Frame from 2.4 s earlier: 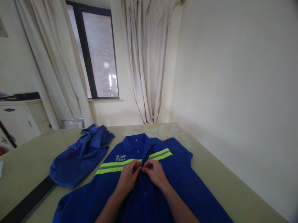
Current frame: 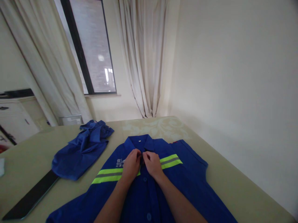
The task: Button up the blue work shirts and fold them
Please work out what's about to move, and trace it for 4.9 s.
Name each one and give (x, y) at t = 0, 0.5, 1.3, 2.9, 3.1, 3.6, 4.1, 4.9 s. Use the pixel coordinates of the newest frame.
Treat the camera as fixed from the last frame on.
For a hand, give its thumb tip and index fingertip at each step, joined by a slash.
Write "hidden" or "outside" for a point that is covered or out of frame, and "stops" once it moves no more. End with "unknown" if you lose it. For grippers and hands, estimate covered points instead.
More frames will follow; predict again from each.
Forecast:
blue work shirt with wide neon chest stripes: (146, 189) (147, 191) (147, 188) (152, 182) (157, 183) (148, 180) (150, 174) (146, 171)
left hand: (138, 156)/(141, 156) (140, 154)/(143, 154) (141, 157)/(144, 153) (112, 191)/(112, 177) (124, 190)/(128, 168) (96, 147)/(98, 139) (143, 158)/(140, 148) (141, 154)/(138, 146)
right hand: (144, 153)/(140, 158) (145, 155)/(143, 155) (145, 154)/(144, 155) (144, 153)/(147, 145) (144, 152)/(147, 144) (144, 147)/(147, 141) (151, 136)/(151, 133) (192, 137)/(192, 138)

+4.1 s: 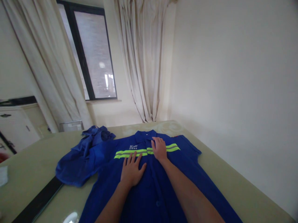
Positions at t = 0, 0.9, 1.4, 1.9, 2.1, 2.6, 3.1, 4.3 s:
blue work shirt with wide neon chest stripes: (151, 180) (147, 178) (147, 176) (148, 173) stops
left hand: (144, 164)/(141, 154) (142, 160)/(139, 151) (141, 160)/(138, 151) (142, 160)/(138, 152) (141, 160)/(138, 152) (137, 157)/(137, 152) (98, 162)/(88, 164) (104, 158)/(105, 156)
right hand: (152, 141)/(152, 139) (192, 142)/(192, 142) unknown

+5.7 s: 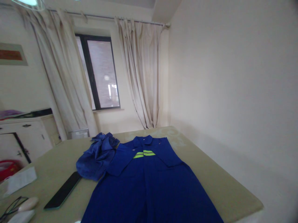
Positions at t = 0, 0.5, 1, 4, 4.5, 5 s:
blue work shirt with wide neon chest stripes: (147, 181) (148, 174) (150, 165) (156, 164) (156, 165) (157, 162)

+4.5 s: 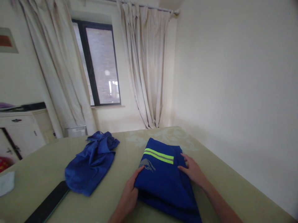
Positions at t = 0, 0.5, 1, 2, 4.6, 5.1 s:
blue work shirt with wide neon chest stripes: (164, 175) (166, 173) (178, 147) (180, 140) stops
blue work shirt with chest pockets and short stripes: (92, 162) (92, 162) (93, 161) (139, 175) (147, 209) (161, 214)
left hand: (137, 188)/(144, 167) (134, 192)/(142, 180) (108, 177)/(108, 174) (151, 190)/(154, 190) (126, 178)/(121, 166) (105, 197)/(113, 182)
right hand: (180, 164)/(180, 154) (147, 202)/(144, 183) (175, 165)/(171, 155) (174, 151)/(173, 147) (167, 203)/(160, 182) (201, 176)/(191, 164)

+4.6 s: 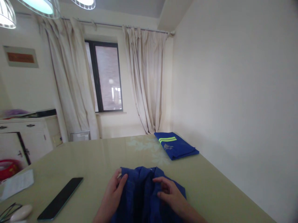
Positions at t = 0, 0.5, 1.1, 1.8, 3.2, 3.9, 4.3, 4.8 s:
blue work shirt with chest pockets and short stripes: (142, 195) (152, 198) (157, 203) (145, 180) (137, 175) (140, 180) (141, 179) (140, 178)
left hand: (126, 173)/(122, 165) (109, 189)/(116, 179) (117, 188)/(122, 187) (113, 141)/(113, 141) (107, 184)/(108, 181) unknown
right hand: (159, 195)/(154, 179) (185, 172)/(180, 164) (193, 172)/(187, 170) (171, 129)/(170, 132) (154, 169)/(155, 161) (161, 167)/(161, 165) (166, 162)/(166, 168) (163, 160)/(166, 167)

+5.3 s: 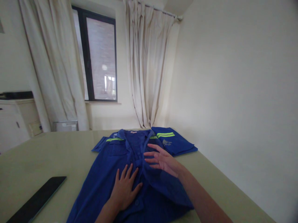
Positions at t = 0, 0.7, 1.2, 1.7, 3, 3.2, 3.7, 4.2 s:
left hand: (141, 183)/(139, 169) (132, 178)/(136, 173) (136, 184)/(136, 188) (136, 184)/(142, 181) (134, 182)/(138, 181) (132, 183)/(138, 176) (133, 185)/(137, 174) (136, 184)/(138, 174)
right hand: (154, 155)/(150, 147) (142, 187)/(139, 177) (146, 169)/(147, 170) (145, 172)/(146, 172) (139, 179)/(137, 179) (139, 181)/(138, 179) (139, 181)/(138, 180) (139, 183)/(138, 181)

